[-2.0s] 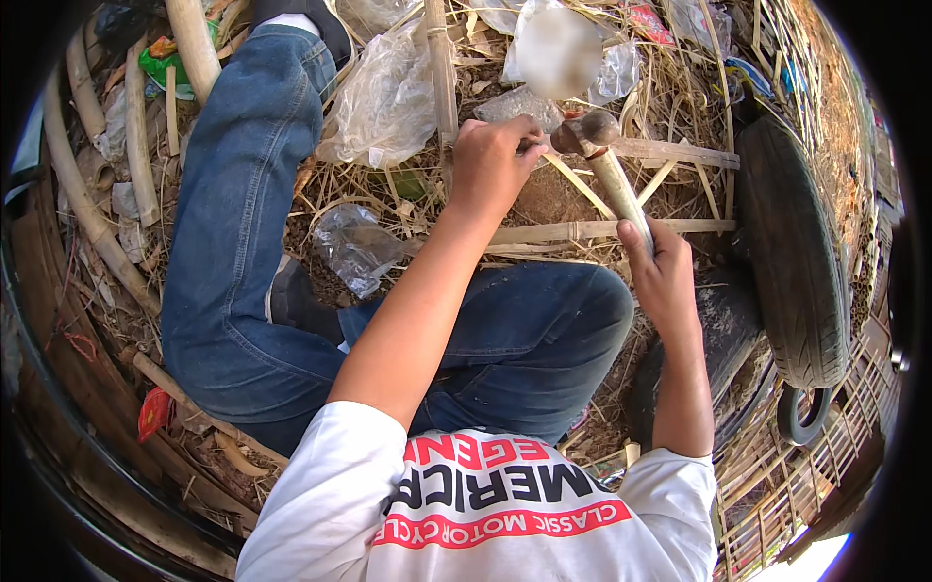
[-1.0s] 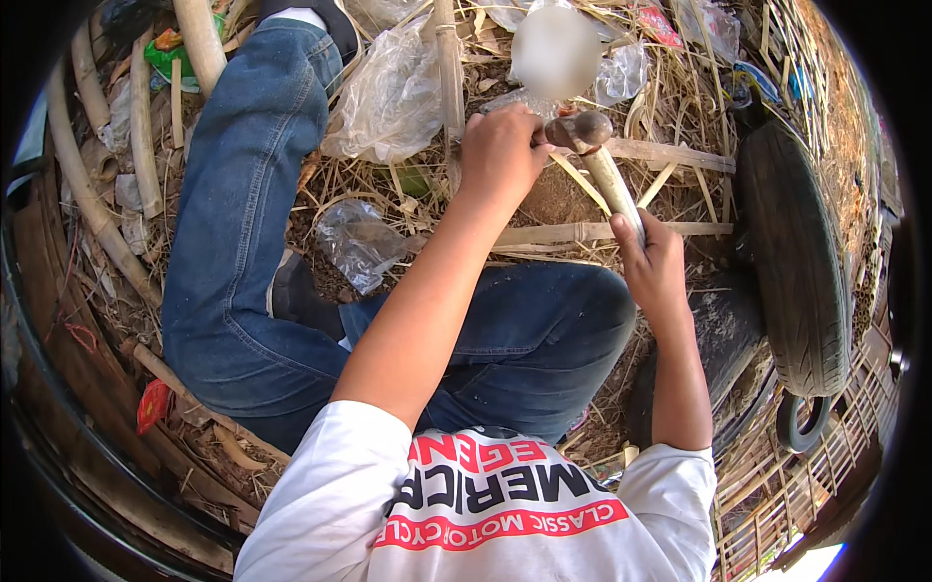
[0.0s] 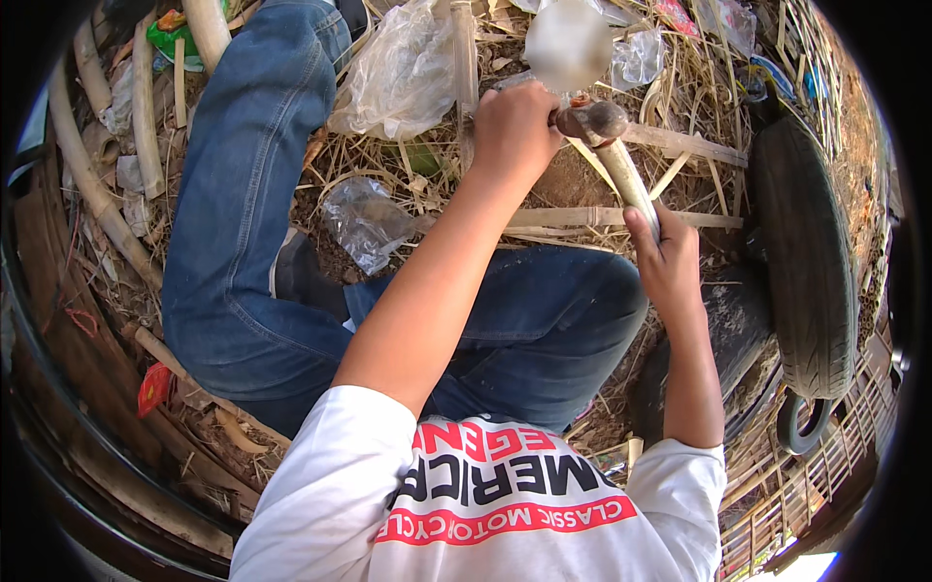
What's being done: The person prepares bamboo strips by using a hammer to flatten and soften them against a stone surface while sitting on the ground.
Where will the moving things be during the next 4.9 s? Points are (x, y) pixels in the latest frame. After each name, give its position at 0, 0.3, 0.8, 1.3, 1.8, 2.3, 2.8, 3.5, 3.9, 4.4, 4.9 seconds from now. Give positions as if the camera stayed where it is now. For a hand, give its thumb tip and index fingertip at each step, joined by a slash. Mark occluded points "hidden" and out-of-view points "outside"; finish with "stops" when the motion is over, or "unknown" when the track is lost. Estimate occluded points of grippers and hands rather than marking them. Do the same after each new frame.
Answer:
hammer with pale handle: (622, 170) (638, 177) (626, 168) (639, 177) (632, 173) (618, 178) (623, 174) (612, 169) (630, 177) stops
left hand: (557, 124)/(552, 124) (560, 122)/(556, 122) (556, 122)/(553, 123) (565, 130)/(563, 100) (548, 136)/(550, 112) (545, 140)/(544, 126) (537, 139)/(546, 124) (528, 144)/(536, 131) (525, 146)/(535, 137) (528, 141)/(538, 130) (536, 138)/(544, 125)

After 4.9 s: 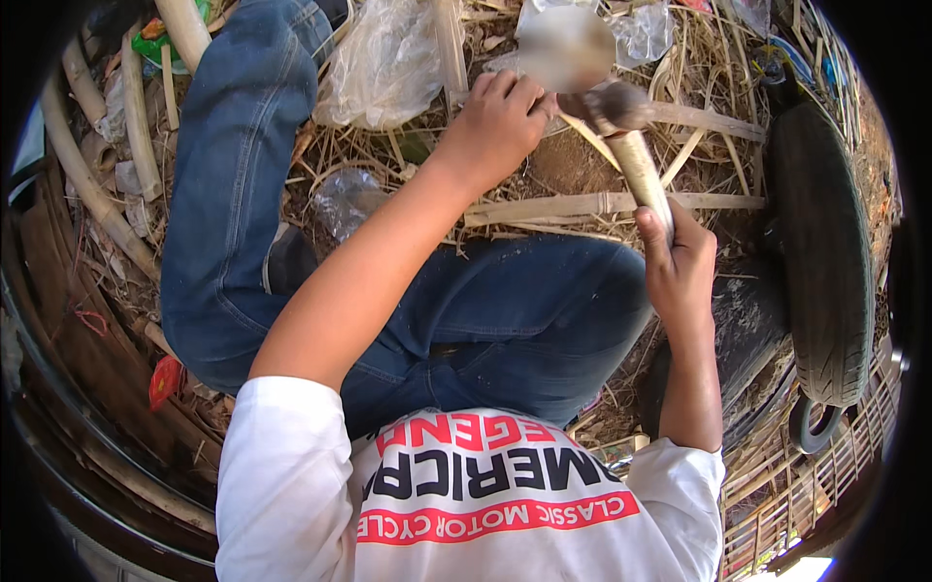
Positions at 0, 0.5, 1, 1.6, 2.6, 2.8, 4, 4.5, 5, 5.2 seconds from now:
hammer with pale handle: (636, 163) (654, 163) (643, 163) (650, 161) (617, 161) (614, 163) (621, 159) (625, 156) (641, 142) (640, 145)
right hand: (631, 206)/(640, 201) (651, 202)/(652, 222) (647, 200)/(646, 219) (652, 198)/(648, 218) (624, 204)/(633, 218) (620, 206)/(630, 217) (628, 200)/(639, 210) (632, 205)/(637, 216) (645, 192)/(654, 223) (641, 192)/(650, 222)

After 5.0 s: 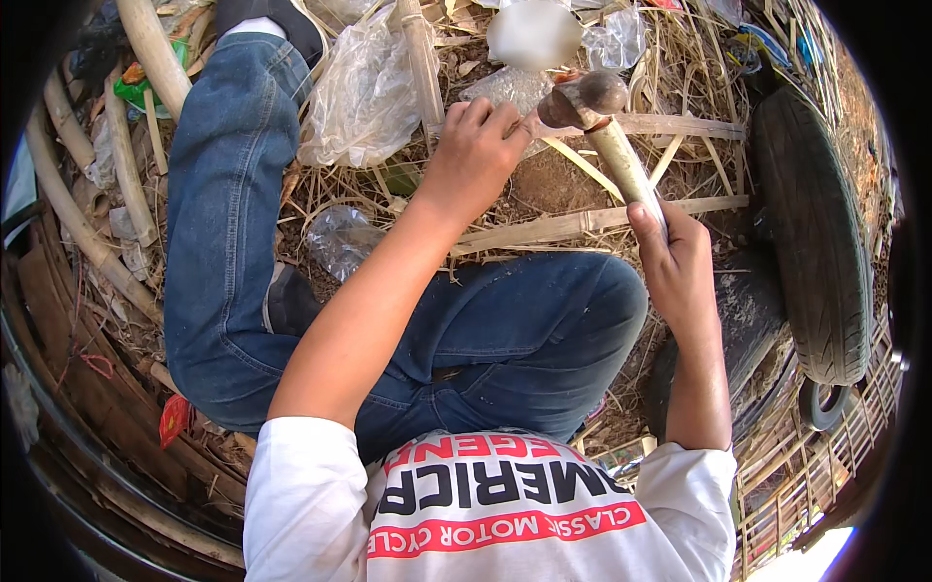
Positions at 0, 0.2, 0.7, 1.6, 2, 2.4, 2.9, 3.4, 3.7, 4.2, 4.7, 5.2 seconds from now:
hammer with pale handle: (619, 156) (618, 158) (641, 159) (612, 164) (621, 158) (662, 164) (658, 153) (643, 158) (609, 158) (624, 160) (663, 177) (655, 329)
left hand: (522, 145)/(520, 129) (520, 145)/(519, 133) (514, 144)/(522, 127) (517, 139)/(526, 125) (516, 141)/(526, 126) (525, 140)/(526, 128) (523, 137)/(530, 121) (527, 133)/(529, 118) (525, 138)/(527, 124) (524, 140)/(526, 127) (522, 136)/(531, 114) (510, 135)/(523, 98)
right hand: (626, 206)/(639, 233) (622, 206)/(635, 233) (623, 206)/(629, 229) (624, 216)/(635, 237) (628, 207)/(635, 234) (625, 215)/(636, 235) (635, 204)/(646, 224) (625, 208)/(638, 218) (623, 215)/(636, 227) (640, 205)/(648, 240) (658, 226)/(653, 248) (644, 335)/(631, 358)

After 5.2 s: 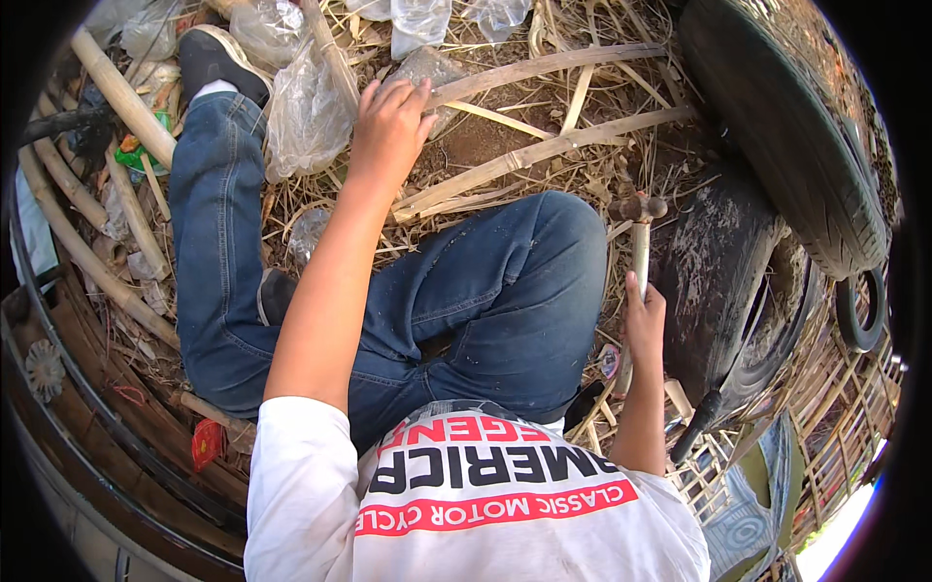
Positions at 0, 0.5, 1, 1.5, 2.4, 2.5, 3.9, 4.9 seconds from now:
hammer with pale handle: (639, 262) (620, 265) stops
short thin bamboo strip: (498, 119) (498, 119) (498, 119) (498, 119) (498, 119) (498, 119) (477, 113) (477, 112)
left hand: (432, 114)/(430, 80) (290, 192)/(262, 162) (329, 154)/(299, 123) (414, 124)/(410, 100) (423, 119)/(408, 103) (424, 119)/(409, 104) (423, 118)/(411, 97) (423, 117)/(435, 88)
right hand: (630, 271)/(625, 299) (606, 265)/(609, 267) (557, 207)/(573, 193) (431, 95)/(446, 97) (448, 83)/(458, 86) (455, 82)/(465, 83) (474, 118)/(477, 112) (479, 118)/(481, 109)

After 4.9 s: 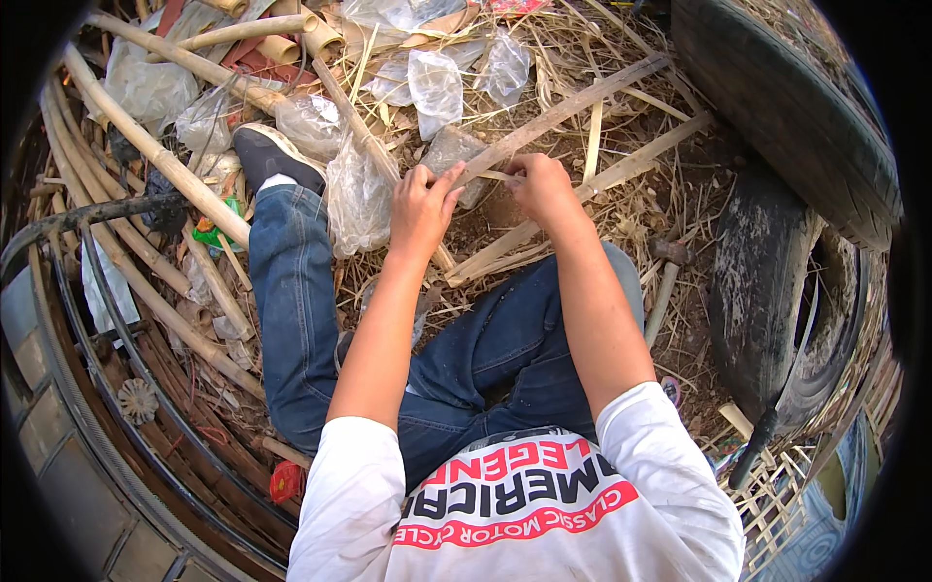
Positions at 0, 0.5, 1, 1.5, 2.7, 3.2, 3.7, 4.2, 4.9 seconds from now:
short thin bamboo strip: (504, 178) (498, 181) (499, 177) (499, 177) (526, 181) (522, 179) (530, 182) (528, 181) (522, 175)
left hand: (458, 190)/(462, 163) (465, 186)/(458, 166) (466, 186)/(458, 164) (458, 186)/(454, 164) (442, 184)/(438, 164) (436, 187)/(434, 166) (437, 196)/(434, 174) (432, 209)/(428, 185) (438, 206)/(433, 184)
right hand: (509, 181)/(509, 173) (493, 186)/(497, 174) (499, 180)/(502, 170) (496, 184)/(497, 173) (478, 188)/(476, 170) (482, 189)/(480, 173) (485, 193)/(476, 185) (469, 212)/(466, 209) (483, 201)/(475, 192)

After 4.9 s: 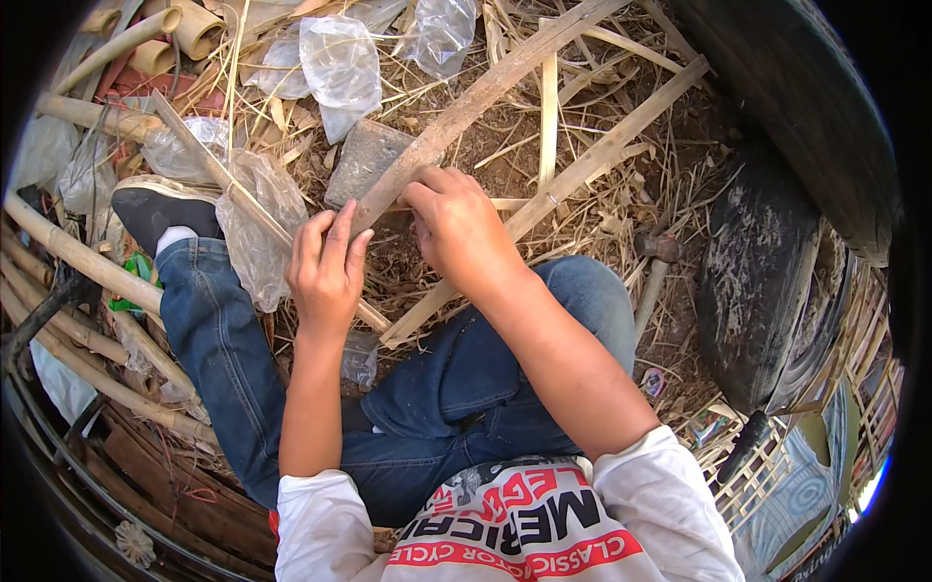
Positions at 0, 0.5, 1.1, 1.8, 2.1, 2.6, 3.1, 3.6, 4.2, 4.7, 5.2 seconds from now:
short thin bamboo strip: (481, 204) (480, 204) (475, 202) (475, 194) (464, 194) (465, 202) (445, 204) (443, 195) (440, 189) (458, 193) (458, 193)
left hand: (365, 231)/(353, 204) (360, 233)/(348, 206) (368, 230)/(356, 204) (379, 226)/(367, 198) (373, 223)/(359, 197) (369, 229)/(357, 200) (368, 236)/(355, 208) (383, 225)/(368, 195) (388, 213)/(372, 184) (377, 208)/(361, 180) (370, 188)/(352, 173)
right hand: (423, 218)/(411, 209) (421, 222)/(405, 214) (429, 216)/(413, 199) (432, 201)/(429, 191) (426, 197)/(427, 188) (484, 221)/(484, 190) (447, 210)/(437, 193) (438, 199)/(438, 185) (436, 192)/(443, 177) (631, 270)/(645, 255) (641, 380)/(649, 373)

